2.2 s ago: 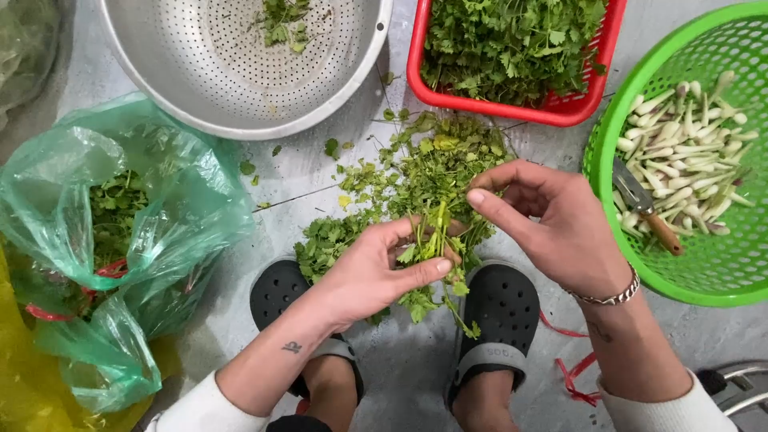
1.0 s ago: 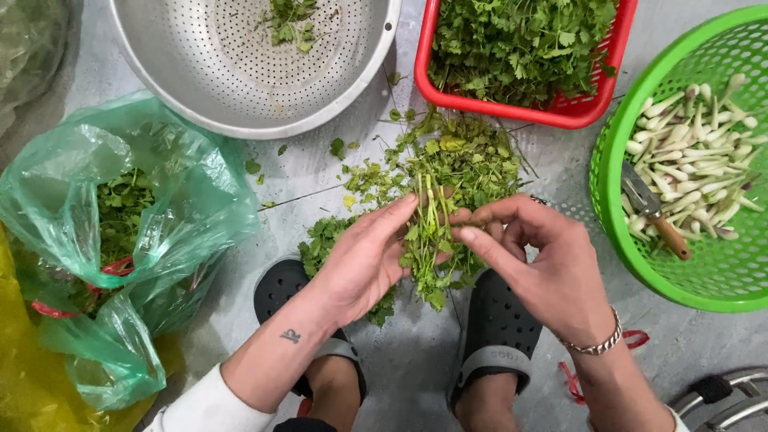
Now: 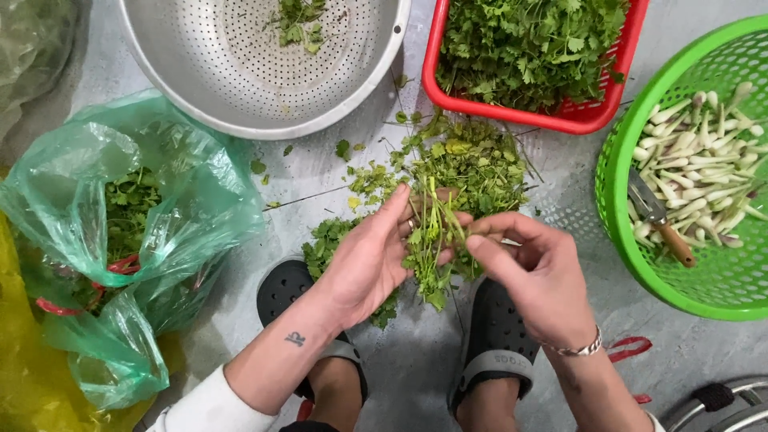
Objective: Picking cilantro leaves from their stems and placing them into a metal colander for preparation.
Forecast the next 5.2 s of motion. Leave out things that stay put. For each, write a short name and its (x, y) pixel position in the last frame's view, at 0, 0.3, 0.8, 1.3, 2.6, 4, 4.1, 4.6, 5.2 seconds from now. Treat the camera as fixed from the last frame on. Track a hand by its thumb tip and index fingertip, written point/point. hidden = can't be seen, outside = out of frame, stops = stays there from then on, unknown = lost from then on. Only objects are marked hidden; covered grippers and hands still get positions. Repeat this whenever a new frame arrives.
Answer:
small bunch of cilantro sprigs: (428, 244) (428, 246) (423, 249) (395, 248) (440, 247) (414, 244) (418, 244) (429, 253) (435, 253)
left hand: (404, 188)/(456, 192) (448, 234)/(455, 203) (444, 226)/(454, 199) (388, 178)/(437, 149) (467, 257)/(459, 295) (420, 193)/(464, 186) (429, 195)/(473, 189) (448, 216)/(479, 209) (473, 246)/(481, 207)
right hand: (467, 241)/(465, 235) (483, 233)/(476, 235) (484, 218)/(483, 186) (485, 234)/(469, 244) (489, 221)/(487, 214) (495, 216)/(493, 213) (467, 230)/(459, 232) (468, 219)/(465, 214) (476, 225)/(471, 226)

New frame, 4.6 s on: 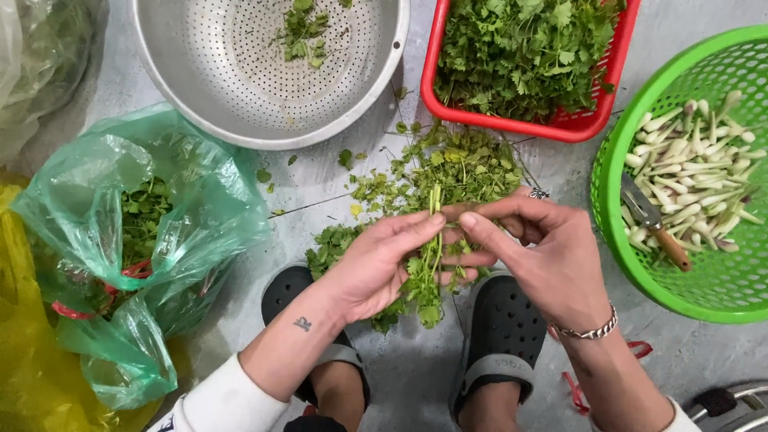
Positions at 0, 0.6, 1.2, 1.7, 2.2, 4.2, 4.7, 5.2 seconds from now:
small bunch of cilantro sprigs: (427, 258) (432, 258) (429, 253) (434, 215) (459, 162) hidden hidden hidden
leafy handful of cilantro sprigs: hidden hidden hidden hidden hidden (521, 225) (511, 250) (512, 247)
left hand: (444, 222)/(474, 216) (469, 250)/(476, 213) (440, 223)/(474, 206) (429, 186)/(457, 165) (462, 118)/(478, 116) unknown
right hand: (464, 225)/(461, 220) (472, 231)/(467, 232) (561, 167)/(532, 199) (534, 192)/(527, 193) (505, 222)/(495, 225) (485, 244)/(510, 258) (496, 258)/(497, 259) (497, 261)/(490, 252)

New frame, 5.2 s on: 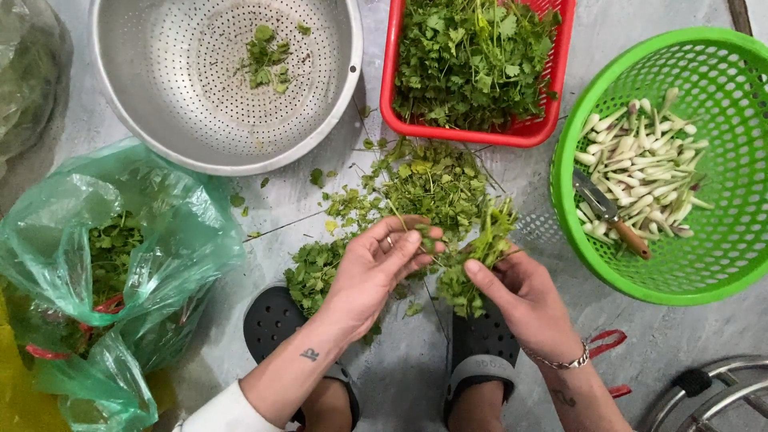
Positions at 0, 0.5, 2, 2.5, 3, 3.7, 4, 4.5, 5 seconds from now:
leafy handful of cilantro sprigs: (479, 252) (481, 245) (464, 244) (472, 249) (480, 247) (460, 240) (456, 241) (456, 243) (462, 250)
left hand: (416, 243)/(424, 224) (427, 226)/(423, 228) (453, 254)/(441, 250) (436, 244)/(434, 234) (376, 217)/(395, 209) (451, 263)/(441, 249) (447, 262)/(436, 256) (455, 257)/(441, 251) (449, 260)/(439, 262)
right hand: (465, 266)/(459, 258) (463, 263)/(462, 270) (450, 268)/(436, 253) (478, 259)/(472, 261) (479, 247)/(481, 270) (447, 277)/(438, 234) (457, 270)/(444, 238) (455, 267)/(438, 266) (466, 261)/(460, 264)

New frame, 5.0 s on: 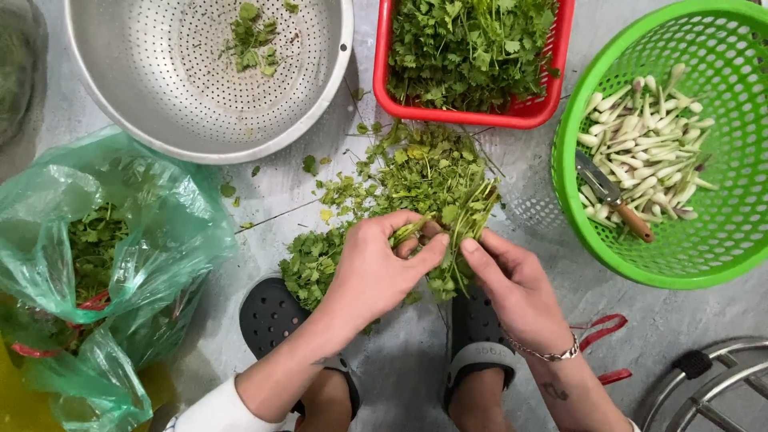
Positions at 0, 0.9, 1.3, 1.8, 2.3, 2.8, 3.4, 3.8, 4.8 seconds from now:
leafy handful of cilantro sprigs: (461, 236) (462, 245) (464, 239) (469, 237) (478, 236) (473, 230) (499, 225) (477, 227) (496, 221)
left hand: (447, 247)/(437, 249) (438, 241)/(434, 232) (430, 238)/(431, 228) (422, 230)/(433, 213) (404, 208)/(422, 212) (450, 261)/(434, 241) (432, 251)/(426, 245) (440, 265)/(432, 249) (388, 233)/(375, 231)
right hand: (465, 248)/(459, 251) (458, 240)/(455, 213) (465, 241)/(465, 222) (478, 238)/(472, 225) (478, 229)/(465, 217) (466, 243)/(463, 228) (495, 228)/(479, 218) (479, 235)/(462, 229) (494, 228)/(479, 230)

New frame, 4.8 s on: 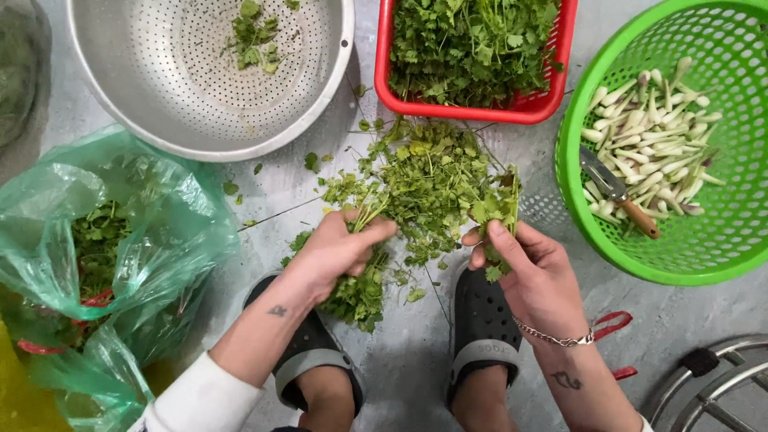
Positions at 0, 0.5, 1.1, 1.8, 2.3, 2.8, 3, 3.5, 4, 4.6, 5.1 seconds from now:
leafy handful of cilantro sprigs: (497, 218) (481, 225) (472, 231) (460, 240) (476, 223) (443, 229) (437, 226) (411, 233) (414, 241) (394, 231) (382, 224)
left hand: (388, 232)/(375, 229) (442, 251)/(434, 238) (448, 249)/(439, 233) (408, 202)/(420, 212) (379, 187)/(402, 198) (448, 235)/(440, 224) (453, 236)/(436, 224) (435, 225)/(417, 214) (443, 232)/(422, 222) (424, 214)/(421, 211) (417, 204)/(416, 205)
right hand: (495, 226)/(479, 228) (481, 232)/(463, 227) (477, 240)/(460, 237) (458, 248)/(448, 263) (474, 235)/(451, 236) (449, 260)/(446, 261) (437, 269)/(447, 260) (497, 225)/(479, 221) (443, 264)/(442, 259) (462, 248)/(456, 253) (484, 235)/(474, 234)

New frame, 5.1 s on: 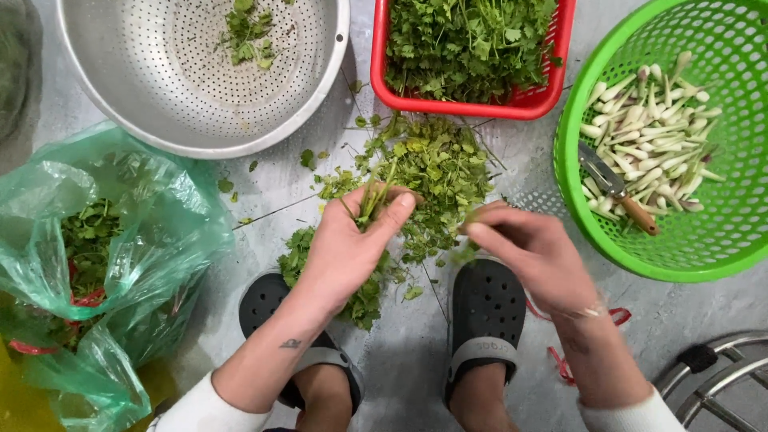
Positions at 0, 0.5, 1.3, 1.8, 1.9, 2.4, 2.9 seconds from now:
leafy handful of cilantro sprigs: (378, 222) (420, 251) (408, 217) (427, 212) (436, 211) (434, 203) (431, 204)
left hand: (413, 201)/(413, 202) (423, 245)/(443, 228) (440, 203)/(440, 195) (439, 167)/(450, 187) (446, 173)/(439, 191) (452, 156)/(469, 164) (461, 187)/(459, 154)
right hand: (482, 233)/(472, 232) (458, 250)/(455, 255) (466, 244)/(461, 251) (476, 195)/(471, 193) (459, 198)/(458, 188) (476, 214)/(483, 210) (482, 217)/(486, 223)

